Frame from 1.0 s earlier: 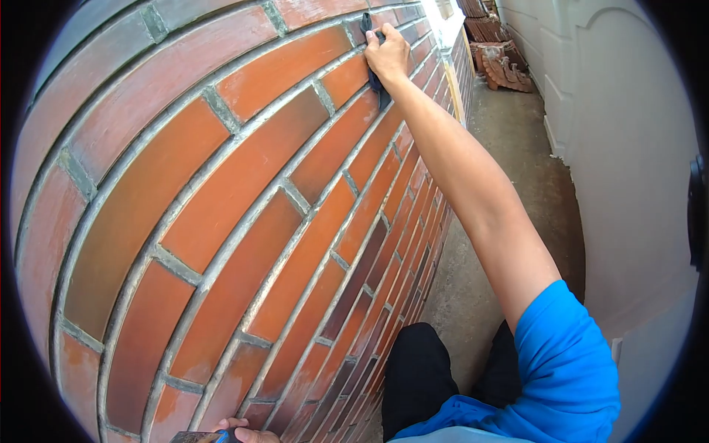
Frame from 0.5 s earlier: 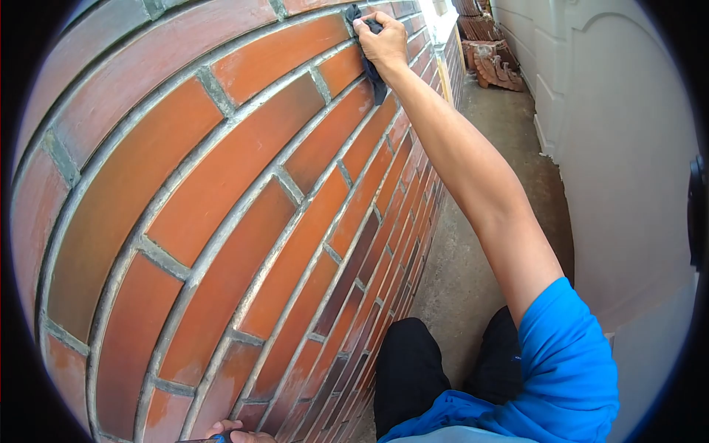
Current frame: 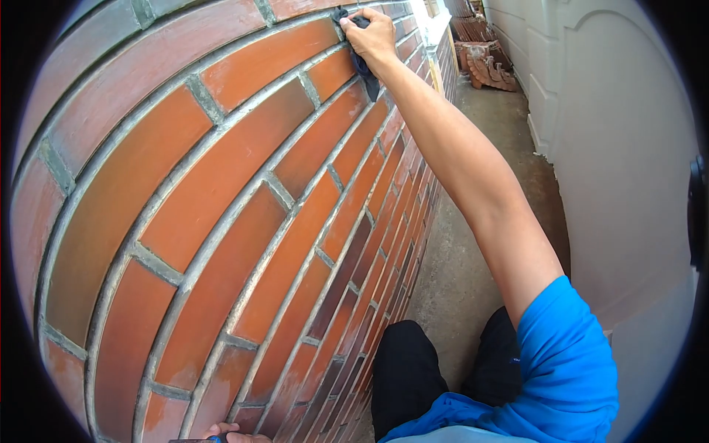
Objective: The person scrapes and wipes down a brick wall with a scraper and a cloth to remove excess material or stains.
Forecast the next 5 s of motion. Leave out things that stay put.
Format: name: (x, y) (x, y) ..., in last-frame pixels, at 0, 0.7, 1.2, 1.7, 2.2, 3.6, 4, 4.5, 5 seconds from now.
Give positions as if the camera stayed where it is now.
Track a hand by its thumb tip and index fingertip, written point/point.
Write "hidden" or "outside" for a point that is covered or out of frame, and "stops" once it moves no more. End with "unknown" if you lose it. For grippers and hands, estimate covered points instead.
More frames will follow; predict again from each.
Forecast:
dark gray cloth: (359, 55) (342, 59) (306, 56) (224, 111) (412, 213) (451, 340) (454, 342) (358, 163) (286, 62)
metal scraper with blue and gray handle: (213, 440) (216, 441) (217, 442) (206, 438) (297, 304) (306, 128) (301, 131) (242, 258) (247, 255)
left hand: (225, 431)/outside (234, 431)/outside (231, 428)/outside (229, 425)/outside (314, 334)/(272, 307) (289, 125)/(330, 116) (286, 122)/(328, 115) (235, 277)/(267, 239) (245, 277)/(261, 233)
right hand: (343, 25)/(349, 26) (327, 17)/(330, 18) (290, 36)/(292, 36) (209, 102)/(224, 102) (400, 202)/(402, 201) (448, 333)/(448, 328) (448, 335)/(448, 330) (348, 144)/(350, 135) (273, 43)/(282, 44)

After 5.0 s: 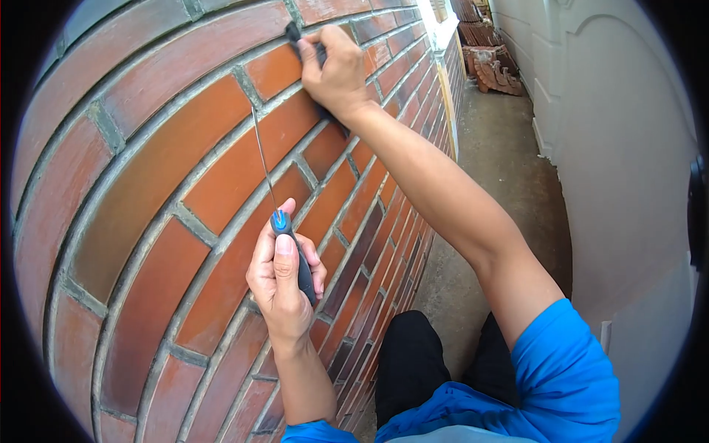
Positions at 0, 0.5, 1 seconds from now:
dark gray cloth: (315, 62) (386, 150) (429, 148)
metal scraper with blue and gray handle: (280, 219) (349, 125) (364, 69)
left hand: (279, 236)/(292, 203) (344, 127)/(359, 117) (356, 62)/(368, 71)
right hand: (304, 45)/(312, 46) (370, 110)/(374, 109) (405, 108)/(409, 107)

